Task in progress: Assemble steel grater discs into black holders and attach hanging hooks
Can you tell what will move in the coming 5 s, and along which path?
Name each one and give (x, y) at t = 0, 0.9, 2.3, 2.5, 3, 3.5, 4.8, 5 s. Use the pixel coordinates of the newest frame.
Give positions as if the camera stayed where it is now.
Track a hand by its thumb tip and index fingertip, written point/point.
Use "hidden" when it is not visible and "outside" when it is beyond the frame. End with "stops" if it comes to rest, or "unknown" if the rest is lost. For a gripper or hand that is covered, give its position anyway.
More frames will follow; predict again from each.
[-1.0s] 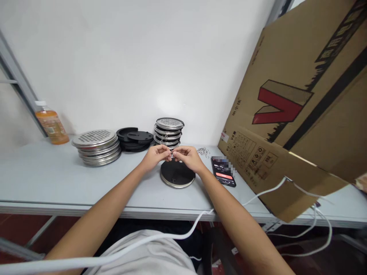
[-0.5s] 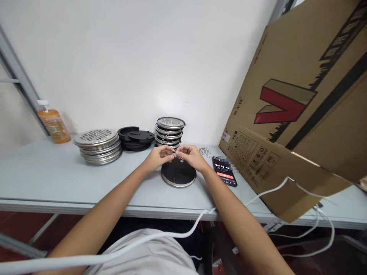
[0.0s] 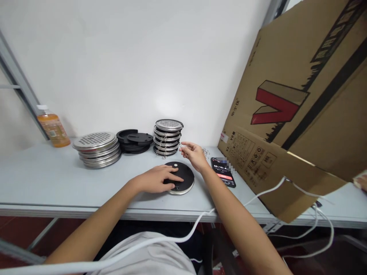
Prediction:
black holder with steel grater disc: (178, 178) (151, 178) stops
small metal hanging hook: (180, 147) (169, 166) (167, 168) (166, 168) (167, 168) (167, 169) (170, 168) (171, 166)
left hand: (173, 185)/(184, 182) (163, 171)/(162, 170) stops
right hand: (182, 147)/(181, 144) (169, 169)/(169, 164) (167, 171)/(165, 170) (167, 171)/(165, 170) (166, 172)/(164, 172) (166, 172)/(164, 172) (169, 171)/(169, 169) (171, 169)/(171, 166)

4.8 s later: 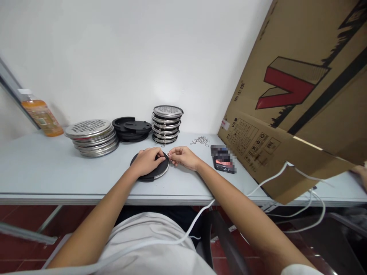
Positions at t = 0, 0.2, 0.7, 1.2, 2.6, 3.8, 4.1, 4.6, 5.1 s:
black holder with steel grater disc: (150, 166) (150, 166) (150, 167) (149, 167) (143, 162) (148, 163) (151, 161) stops
small metal hanging hook: (169, 156) (171, 154) (169, 160) (169, 160) (171, 155) (164, 166) (160, 165) (158, 166) (157, 167)
left hand: (164, 158)/(163, 159) (164, 158)/(163, 158) (164, 161)/(163, 162) (164, 162)/(163, 163) (158, 210)/(167, 202) (155, 167)/(156, 158) (155, 177)/(160, 159) (154, 176)/(160, 160) (154, 174)/(159, 162)
right hand: (169, 158)/(169, 156) (171, 157)/(171, 154) (171, 164)/(170, 161) (170, 166)/(168, 160) (172, 157)/(173, 158) (166, 167)/(164, 168) (164, 164)/(161, 165) (161, 166)/(158, 167) (161, 166)/(158, 168)

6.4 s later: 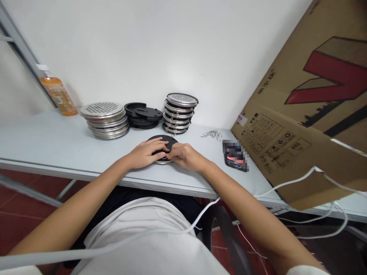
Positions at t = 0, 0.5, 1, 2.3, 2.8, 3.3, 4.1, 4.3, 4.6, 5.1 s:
small metal hanging hook: (167, 157) hidden hidden (169, 166) (166, 167) (165, 168) (168, 168) (168, 168) (168, 168) (174, 168)
left hand: (166, 155)/(169, 153) (165, 158)/(167, 154) (169, 157)/(167, 154) (166, 157)/(168, 152) (166, 157)/(169, 152) (166, 158)/(168, 152) (165, 157)/(168, 149) (166, 157)/(170, 149) (162, 135)/(165, 135) (145, 127)/(148, 125)
right hand: (169, 157)/(168, 163) (169, 159)/(167, 163) (173, 159)/(172, 162) (172, 165)/(173, 167) (168, 161)/(179, 169) (163, 166)/(176, 169) (222, 195)/(205, 185) (203, 189)/(199, 199) (182, 145)/(183, 137) (168, 155)/(173, 133)

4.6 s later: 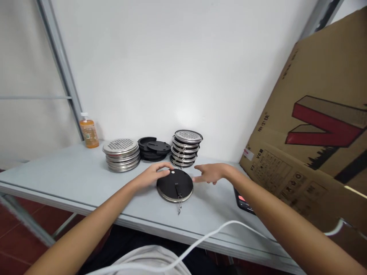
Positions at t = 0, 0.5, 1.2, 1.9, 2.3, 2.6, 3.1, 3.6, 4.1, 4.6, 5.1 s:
black holder with steel grater disc: (175, 186) (174, 177) (201, 173) (206, 159) (206, 162) (208, 167) (209, 166) (208, 168) (209, 166) (209, 161) (209, 160)
small metal hanging hook: (179, 207) (183, 204) hidden hidden hidden hidden hidden (207, 155) stops
pile of metal hooks: (221, 168) (221, 168) (221, 168) hidden hidden hidden (224, 165) (225, 165) (228, 165) (229, 163) (231, 167)
left hand: (171, 171)/(174, 169) (156, 161)/(158, 159) (183, 163)/(183, 169) (204, 177)/(208, 158) (199, 175)/(205, 160) (200, 176)/(206, 162) (200, 175)/(212, 167) (207, 182)/(211, 168) (212, 181)/(212, 167) (216, 172)/(212, 162) (214, 181)/(218, 168)
right hand: (190, 181)/(191, 171) (176, 193)/(181, 167) (210, 172)/(212, 173) (220, 165)/(212, 154) unknown

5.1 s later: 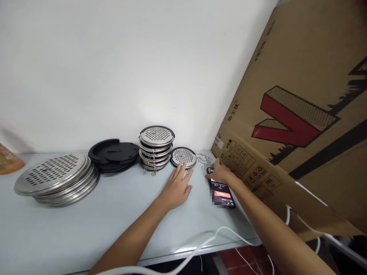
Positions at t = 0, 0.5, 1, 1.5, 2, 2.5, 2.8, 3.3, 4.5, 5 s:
perforated steel lid: (50, 173) (50, 173) (61, 168) (63, 167) (153, 202) (157, 200) (159, 199) (122, 190) (107, 207) (107, 207)
gold metal base tray: hidden hidden hidden hidden (153, 212) (158, 210) (159, 208) (158, 202) (155, 207) (157, 210)
left hand: (190, 185)/(192, 169) (70, 179)/(81, 174) (77, 170)/(68, 150) (79, 171)/(78, 145) (161, 225)/(167, 182) (161, 227)/(164, 181) (156, 228)/(152, 178) (123, 212)/(118, 190) (148, 224)/(145, 192) (148, 228)/(144, 194)
right hand: (204, 176)/(217, 159) (197, 190)/(192, 173) (173, 273)/outside (170, 213)/(166, 219) (170, 204)/(167, 196) (165, 225)/(171, 182) (161, 226)/(169, 182) (170, 202)/(171, 188) (159, 218)/(163, 190) (164, 219)/(162, 195)

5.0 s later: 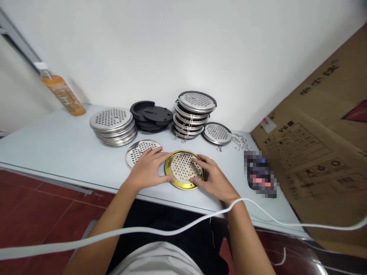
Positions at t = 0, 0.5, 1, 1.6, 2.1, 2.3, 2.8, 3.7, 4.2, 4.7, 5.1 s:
small steel grater disc: (186, 167) (190, 169) (219, 160) (213, 161) (213, 160) (214, 160) (213, 159) (214, 160) (215, 161) (218, 159) (222, 156)
left hand: (175, 180)/(174, 154) (175, 179)/(173, 154) (165, 159)/(167, 157) (149, 162)/(149, 155) (181, 188)/(183, 183) (183, 188)/(184, 183) (182, 186)/(185, 185) (182, 187)/(184, 187) (183, 187)/(183, 188) (183, 187)/(185, 186) (154, 160)/(154, 149)
right hand: (190, 179)/(190, 160) (194, 180)/(194, 164) (218, 165)/(227, 159) (223, 163)/(224, 160) (218, 165)/(221, 159) (219, 164)/(222, 158) (219, 163)/(223, 157) (215, 166)/(222, 155) (211, 169)/(222, 154) (216, 166)/(231, 151) (219, 163)/(238, 149)

